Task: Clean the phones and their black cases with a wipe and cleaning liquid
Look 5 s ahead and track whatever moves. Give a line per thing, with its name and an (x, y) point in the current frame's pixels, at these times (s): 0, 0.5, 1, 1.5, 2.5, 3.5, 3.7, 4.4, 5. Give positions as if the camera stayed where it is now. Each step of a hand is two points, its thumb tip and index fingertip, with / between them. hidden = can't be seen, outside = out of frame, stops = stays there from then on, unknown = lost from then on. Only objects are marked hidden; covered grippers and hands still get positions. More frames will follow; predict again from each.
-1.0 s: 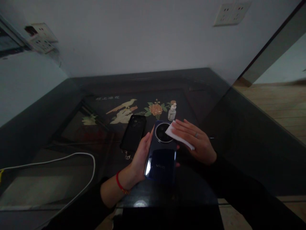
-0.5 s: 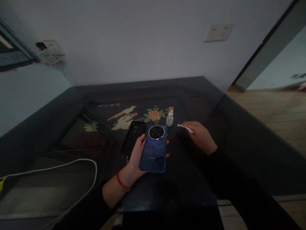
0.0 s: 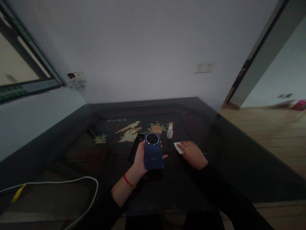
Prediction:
dark blue smartphone: (153, 151) (153, 147) (163, 151) (163, 150) (160, 151) (153, 146) (154, 146) (159, 152) (165, 158)
black phone case: (136, 147) (136, 147) (140, 150) (143, 147) (158, 152) (153, 146) (153, 147) (160, 152) (165, 158)
left hand: (147, 141)/(156, 139) (150, 140)/(150, 132) (138, 143)/(138, 136) (141, 142)/(142, 141) (159, 149)/(152, 140) (155, 143)/(147, 135) (155, 144)/(148, 136) (161, 150)/(155, 139) (167, 157)/(162, 143)
right hand: (181, 152)/(176, 146) (152, 147)/(154, 134) (163, 144)/(163, 135) (164, 144)/(163, 133) (162, 149)/(164, 136) (161, 157)/(160, 159) (161, 157)/(162, 160) (167, 145)/(164, 146) (171, 139)/(168, 143)

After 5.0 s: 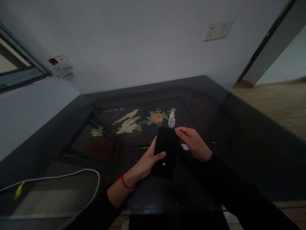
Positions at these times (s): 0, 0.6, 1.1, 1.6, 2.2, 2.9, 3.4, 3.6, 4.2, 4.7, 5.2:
dark blue smartphone: (165, 152) (160, 147) (159, 142) (156, 148) (161, 137) (163, 142) (162, 142) (162, 141) stops
black phone case: (165, 153) (160, 148) (159, 143) (156, 149) (161, 139) (163, 144) (162, 144) (162, 142) stops
white wipe: (185, 147) (185, 147) (185, 147) (185, 147) (185, 147) (185, 147) (185, 147) (185, 147) (186, 142) (178, 141) (176, 141)
left hand: (168, 152)/(163, 134) (161, 143)/(154, 131) (152, 135)/(150, 130) (145, 130)/(148, 132) (166, 154)/(163, 144) (162, 159)/(159, 142) (162, 162)/(154, 138) (161, 160)/(153, 137) (159, 158)/(153, 138) (158, 158)/(153, 138) (157, 157)/(153, 137)
right hand: (173, 130)/(170, 134) (169, 134)/(168, 126) (165, 146)/(164, 133) (164, 151)/(159, 135) (169, 140)/(167, 128) (169, 144)/(169, 132) (169, 144)/(168, 131) (168, 142)/(168, 130) (189, 137)/(184, 132) (185, 147)/(180, 141) (177, 125)/(175, 118)

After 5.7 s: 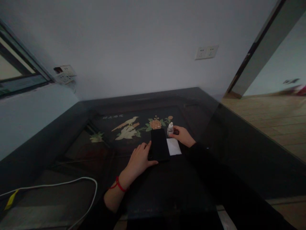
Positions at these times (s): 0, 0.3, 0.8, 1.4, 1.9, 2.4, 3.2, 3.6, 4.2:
left hand: (156, 162)/(151, 142) (156, 163)/(152, 141) (151, 147)/(151, 138) (151, 147)/(151, 140) (143, 139)/(146, 140) (144, 139)/(146, 141) (151, 145)/(147, 132) (152, 146)/(149, 133) (154, 149)/(150, 133)
right hand: (170, 135)/(169, 130) (170, 136)/(168, 128) (175, 140)/(174, 133) (175, 144)/(174, 138) (184, 133)/(188, 138) (183, 139)/(185, 143) (171, 147)/(167, 139) stops

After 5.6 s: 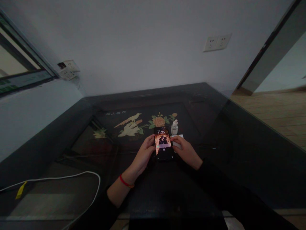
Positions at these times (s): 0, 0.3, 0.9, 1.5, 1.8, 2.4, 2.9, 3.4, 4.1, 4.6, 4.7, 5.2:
dark blue smartphone: (164, 143) (163, 144) (163, 143) (162, 146) (162, 151) (161, 140) (158, 142) (159, 144) stops
black phone case: (164, 144) (163, 145) (163, 144) (162, 147) (162, 152) (161, 142) (158, 144) (159, 145) stops
left hand: (157, 148)/(156, 135) (157, 146)/(156, 134) (157, 143)/(158, 138) (156, 142)/(157, 136) (159, 146)/(162, 139) (145, 135)/(147, 135) (142, 135)/(142, 139) (142, 136)/(143, 139) (144, 134)/(144, 139) (147, 134)/(147, 139) (146, 134)/(145, 140) (145, 135)/(143, 141)
right hand: (174, 146)/(170, 141) (173, 146)/(170, 140) (173, 145)/(170, 141) (175, 145)/(169, 138) (175, 150)/(168, 144) (180, 139)/(174, 135) (180, 154)/(173, 147) (180, 156)/(173, 146) (180, 159)/(171, 148) (179, 159)/(171, 149) stops

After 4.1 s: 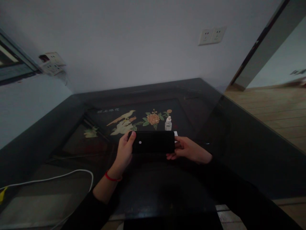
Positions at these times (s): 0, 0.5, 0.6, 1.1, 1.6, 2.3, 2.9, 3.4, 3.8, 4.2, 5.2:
dark blue smartphone: (152, 142) (154, 142) (153, 142) (152, 142) (153, 142) (153, 148) (152, 149) (151, 151) (151, 152) (154, 134) (159, 148)
black phone case: (152, 143) (154, 143) (153, 143) (152, 144) (153, 143) (153, 148) (152, 149) (151, 151) (151, 152) (154, 134) (156, 144)
left hand: (136, 132)/(137, 137) (139, 132)/(140, 137) (138, 132)/(138, 138) (137, 133)/(136, 139) (137, 131)/(138, 136) (139, 133)/(137, 138) (140, 135)/(137, 140) (139, 135)/(135, 142) (138, 134)/(136, 139) (140, 133)/(141, 132) (153, 145)/(156, 137)
right hand: (174, 156)/(165, 146) (173, 156)/(165, 146) (172, 156)/(165, 145) (171, 154)/(165, 145) (174, 155)/(164, 145) (174, 151)/(168, 149) (175, 153)/(168, 149) (175, 157)/(166, 152) (173, 156)/(164, 151) (172, 137)/(170, 127) (167, 140)/(171, 132)

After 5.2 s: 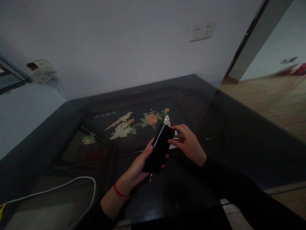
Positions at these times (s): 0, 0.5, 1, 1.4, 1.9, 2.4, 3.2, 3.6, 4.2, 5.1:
dark blue smartphone: (159, 149) (159, 147) (157, 145) (160, 142) (167, 149) (158, 149) (155, 148) (157, 154) stops
black phone case: (156, 144) (152, 140) (149, 135) (149, 146) (143, 149) (140, 152) (139, 151) (138, 146) stops
left hand: (153, 146)/(156, 137) (150, 143)/(153, 136) (147, 142)/(157, 140) (149, 142)/(149, 134) (138, 145)/(136, 133) (133, 146)/(133, 134) (133, 146)/(132, 139) (133, 143)/(129, 137) (169, 126)/(164, 122) (168, 126)/(164, 123)
right hand: (167, 139)/(170, 131) (169, 140)/(170, 127) (164, 148)/(165, 130) (168, 143)/(170, 126) (171, 141)/(170, 125) (162, 140)/(162, 126) (159, 140)/(159, 130) (164, 135)/(163, 131) (164, 119)/(165, 118) (164, 117)/(164, 118)

